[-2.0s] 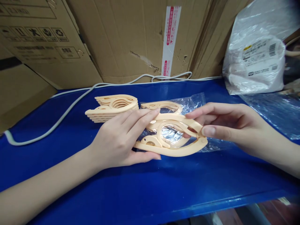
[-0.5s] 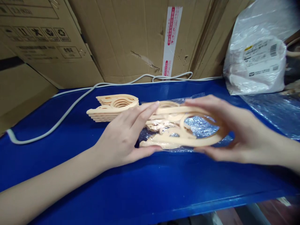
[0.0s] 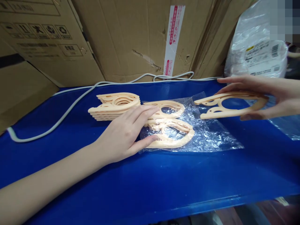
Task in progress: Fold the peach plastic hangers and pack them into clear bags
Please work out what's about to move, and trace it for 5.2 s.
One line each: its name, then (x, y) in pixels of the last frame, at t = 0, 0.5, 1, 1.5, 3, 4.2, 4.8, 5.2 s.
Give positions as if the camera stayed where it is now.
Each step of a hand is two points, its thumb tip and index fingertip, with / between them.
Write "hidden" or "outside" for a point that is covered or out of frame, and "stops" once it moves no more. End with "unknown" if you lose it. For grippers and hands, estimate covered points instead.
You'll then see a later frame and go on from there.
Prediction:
peach folding plastic hanger: (192, 124) (191, 121) (190, 119) (178, 124) (170, 122) (163, 116) stops
clear plastic bag of peach hangers: (183, 126) (183, 125) (184, 125) (181, 125) (184, 125) (184, 125) (185, 122) (181, 119)
left hand: (157, 137)/(160, 111) (157, 140)/(160, 125) (157, 139)/(160, 124) (156, 139)/(161, 124) (158, 138)/(162, 128) (158, 139)/(164, 124) (210, 165)/(205, 128) (208, 168)/(206, 132)

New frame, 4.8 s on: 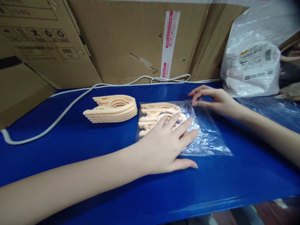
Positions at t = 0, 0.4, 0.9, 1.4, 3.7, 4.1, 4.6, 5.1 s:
peach folding plastic hanger: (160, 119) (160, 119) (160, 119) (155, 116) hidden hidden hidden hidden
clear plastic bag of peach hangers: (177, 125) (173, 123) (159, 120) (159, 119) (157, 92) stops
clear plastic bag: hidden hidden hidden hidden (196, 143) (174, 143) (178, 149) (180, 149)
left hand: (200, 168)/(197, 131) (198, 171)/(198, 135) (189, 155)/(195, 143) (187, 146)/(181, 143) (173, 156)/(169, 130) (153, 138)/(152, 123) (154, 171)/(157, 128) (141, 159)/(157, 130)
right hand: (194, 103)/(193, 103) (176, 98)/(182, 100) (162, 101)/(166, 104) (164, 99)/(167, 98) unknown

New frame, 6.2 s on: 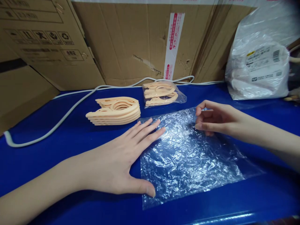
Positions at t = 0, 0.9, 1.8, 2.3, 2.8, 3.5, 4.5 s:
clear plastic bag: (190, 153) (192, 161) (198, 170) (200, 172) (187, 149) (187, 147) (188, 143)
peach folding plastic hanger: (114, 106) (114, 106) (114, 106) (114, 106) (114, 106) (118, 107) (168, 150)
left hand: (150, 195)/(164, 129) (154, 204)/(167, 131) outside/(189, 158) (159, 224)/(180, 146) (144, 131)/(138, 85) (128, 123)/(120, 98) (173, 176)/(170, 124)
right hand: (195, 128)/(199, 117) (200, 178)/(172, 134) (182, 168)/(161, 144) unknown

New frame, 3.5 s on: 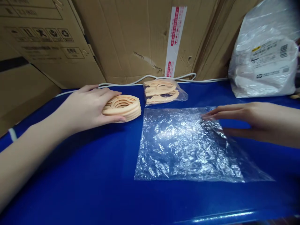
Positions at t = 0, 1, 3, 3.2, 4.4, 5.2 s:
peach folding plastic hanger: (117, 104) (167, 148) hidden (209, 126) (165, 121) (164, 122)
left hand: (128, 120)/(120, 95) (171, 174)/(169, 121) (159, 168)/(162, 122) (158, 169)/(162, 122) (157, 173)/(173, 151) (157, 173)/(171, 149)
right hand: (220, 129)/(205, 123) (196, 161)/(183, 156) unknown

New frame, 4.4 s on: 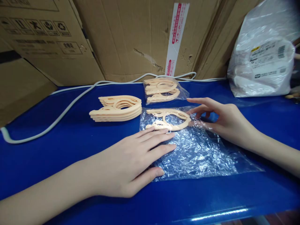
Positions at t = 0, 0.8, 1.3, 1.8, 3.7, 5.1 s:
peach folding plastic hanger: (117, 105) (117, 105) (117, 105) (126, 103) (208, 146) (170, 151)
left hand: (163, 171)/(178, 149) (163, 171)/(176, 147) (131, 117)/(127, 87) (133, 111)/(131, 91) (156, 179)/(160, 126) (162, 174)/(163, 127)
right hand: (193, 122)/(187, 101) (198, 115)/(188, 97) (206, 111)/(197, 97) (218, 105)/(209, 96) (227, 156)/(203, 119) (201, 149)/(184, 120)

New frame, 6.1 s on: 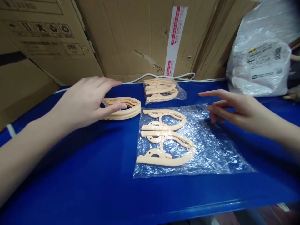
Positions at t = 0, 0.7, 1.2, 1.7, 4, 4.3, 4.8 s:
peach folding plastic hanger: (120, 106) (119, 106) (126, 107) (168, 150) hidden (215, 116) (180, 124)
left hand: (127, 104)/(120, 84) (132, 115)/(125, 98) (136, 121)/(130, 96) (178, 184)/(170, 125) (157, 146)/(160, 126) (154, 145)/(158, 126) (152, 138)/(155, 126)
right hand: (208, 110)/(198, 96) (204, 114)/(195, 102) (205, 113)/(197, 101) (198, 160)/(179, 140) unknown

